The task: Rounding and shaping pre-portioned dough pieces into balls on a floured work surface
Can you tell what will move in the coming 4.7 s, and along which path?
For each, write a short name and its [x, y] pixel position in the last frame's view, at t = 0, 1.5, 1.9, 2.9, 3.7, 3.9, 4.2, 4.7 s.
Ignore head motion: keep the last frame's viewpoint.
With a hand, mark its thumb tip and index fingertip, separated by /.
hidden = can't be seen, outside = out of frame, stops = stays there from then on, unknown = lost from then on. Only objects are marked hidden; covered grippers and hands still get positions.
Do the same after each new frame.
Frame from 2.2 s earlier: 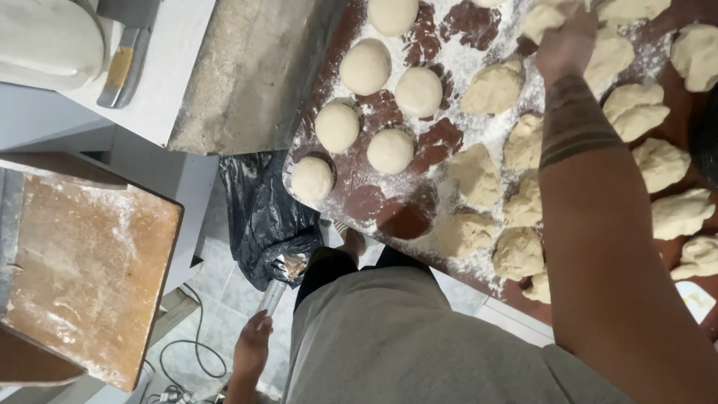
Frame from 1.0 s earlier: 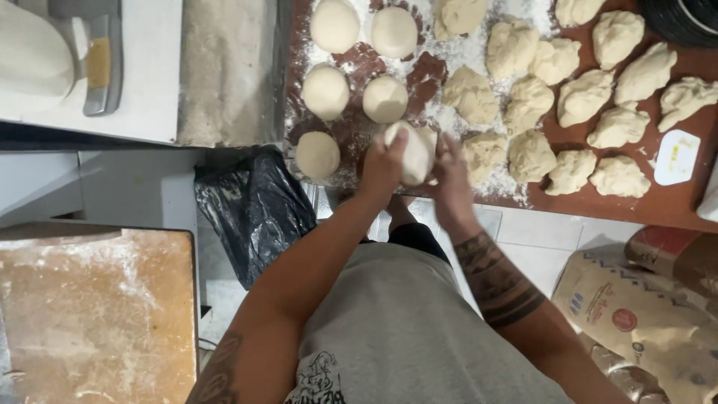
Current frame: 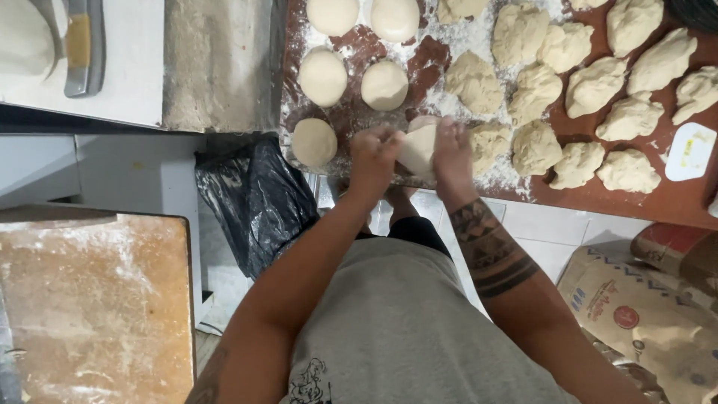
dough piece: [418, 149] [424, 132] [392, 148] [392, 135] [403, 128] [390, 160] [391, 140] [393, 142]
left hand: [401, 136]/[400, 138] [362, 130]/[373, 135] [381, 129]/[367, 128] [365, 103]/[380, 113] [386, 116]/[381, 110] [371, 125]/[362, 123] [370, 106]/[400, 109] [379, 119]/[391, 120]
right hand: [439, 123]/[429, 122] [429, 119]/[445, 110] [419, 117]/[386, 122] [398, 116]/[399, 96] [400, 131]/[410, 120] [386, 154]/[394, 144] [383, 148]/[392, 121] [381, 145]/[399, 125]

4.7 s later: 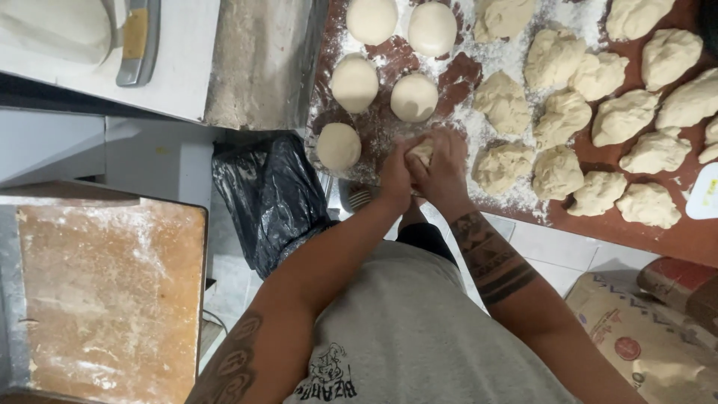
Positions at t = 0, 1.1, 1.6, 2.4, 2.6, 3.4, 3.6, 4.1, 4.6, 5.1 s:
dough piece: [421, 156] [424, 168] [427, 174] [416, 163] [405, 174] [416, 183] [421, 160] [423, 164] [426, 170] [421, 178]
left hand: [411, 133]/[421, 134] [419, 133]/[431, 135] [409, 139]/[426, 139] [397, 133]/[424, 147] [384, 135]/[404, 141] [388, 131]/[413, 134] [416, 133]/[422, 142] [409, 132]/[439, 129] [416, 134]/[427, 129] [408, 138]/[424, 138]
right hand: [409, 158]/[429, 140] [426, 154]/[437, 155] [420, 166]/[442, 151] [421, 143]/[434, 150] [401, 156]/[412, 157] [404, 170]/[422, 174] [411, 150]/[428, 149] [413, 158]/[432, 150] [425, 164]/[445, 150] [427, 157]/[438, 157]

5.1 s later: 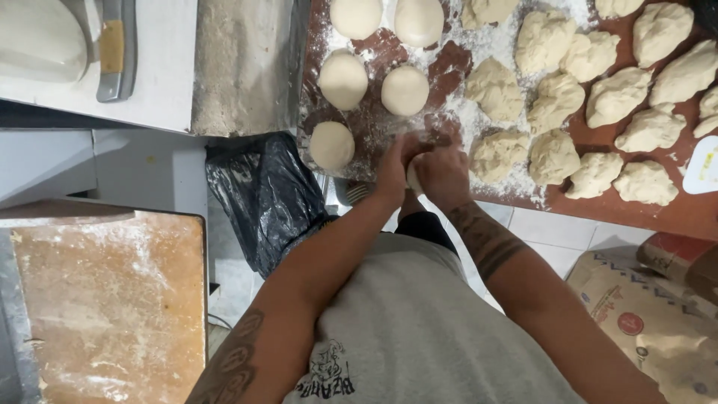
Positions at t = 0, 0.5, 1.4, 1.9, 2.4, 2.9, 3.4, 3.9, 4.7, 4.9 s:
dough piece: [417, 173] [416, 171] [400, 150] [392, 153] [394, 155] [402, 149] [475, 15] outside hidden hidden
dough piece: [488, 10] [488, 10] [488, 10] [488, 10] [488, 10] [488, 10] [488, 10] [488, 10] [469, 92] [433, 142]
left hand: [402, 134]/[418, 132] [403, 129]/[419, 131] [410, 138]/[391, 126] [393, 164]/[382, 137] [377, 180]/[369, 154] [388, 164]/[369, 153] [384, 181]/[368, 170] [375, 234]/[357, 225] [373, 212]/[365, 202] [369, 199]/[364, 189]
right hand: [422, 152]/[432, 150] [421, 161]/[430, 153] [417, 161]/[425, 155] [402, 151]/[405, 135] [492, 157]/[489, 152] [413, 147]/[418, 136] [482, 8]/outside outside [468, 101]/[483, 78] [435, 157]/[438, 142]

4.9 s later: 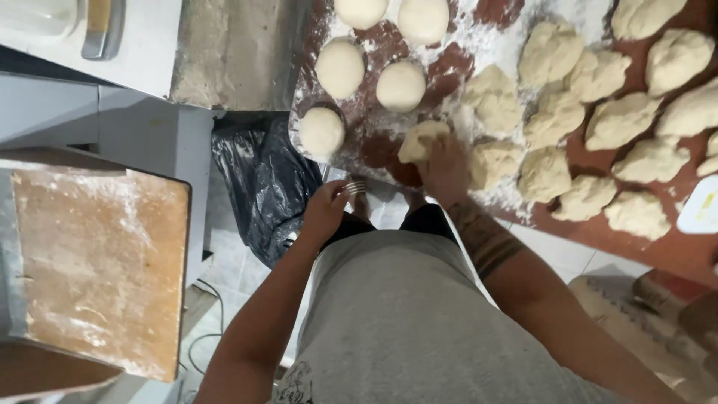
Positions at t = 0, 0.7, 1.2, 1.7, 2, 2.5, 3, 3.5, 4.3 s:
dough piece: [424, 143] [416, 166] [409, 167] [404, 157] [416, 153] [414, 158] [406, 153] [406, 148] [416, 153]
left hand: [348, 191]/[347, 181] [402, 142]/[404, 142] [410, 142]/[406, 155] [401, 132]/[382, 133] [402, 130]/[411, 146] [412, 124]/[412, 150] [405, 122]/[401, 125] [410, 130]/[405, 122] [409, 130]/[409, 134]
right hand: [422, 158]/[427, 143] [443, 149]/[435, 154] [411, 151]/[423, 133] [430, 147]/[432, 129] [414, 146]/[416, 149] [426, 122]/[419, 120] [438, 118]/[429, 118] [411, 139]/[423, 142] [421, 130]/[431, 120]

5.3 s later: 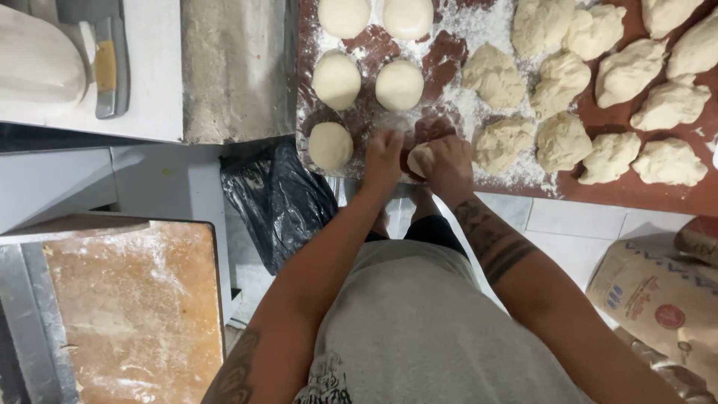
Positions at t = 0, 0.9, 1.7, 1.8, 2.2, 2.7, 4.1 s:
dough piece: [422, 159] [411, 161] [408, 154] [410, 157] [420, 158] [415, 160] [408, 179]
left hand: [395, 130]/[398, 127] [400, 133]/[416, 128] [379, 143]/[403, 134] [385, 137]/[410, 128] [399, 135]/[420, 126] [387, 145]/[410, 138] [378, 142]/[396, 137]
right hand: [418, 150]/[431, 150] [408, 160]/[424, 139] [397, 148]/[420, 129] [412, 143]/[427, 146] [420, 137]/[428, 134] [408, 147]/[421, 149] [401, 148]/[416, 154]

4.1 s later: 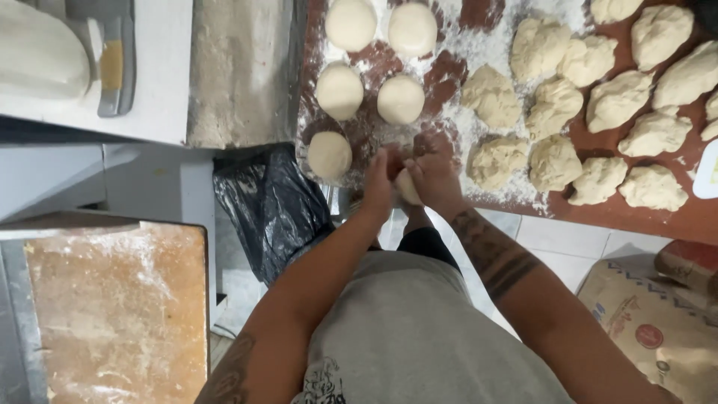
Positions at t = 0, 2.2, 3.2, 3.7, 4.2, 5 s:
dough piece: [409, 185] outside outside hidden hidden hidden
dough piece: [490, 97] [490, 97] [492, 93] [459, 128] [438, 159] [434, 142]
right hand: [404, 153]/[417, 160] outside [491, 119]/[510, 94] [452, 137]/[468, 121] [456, 138]/[443, 141] [506, 138]/[478, 127]

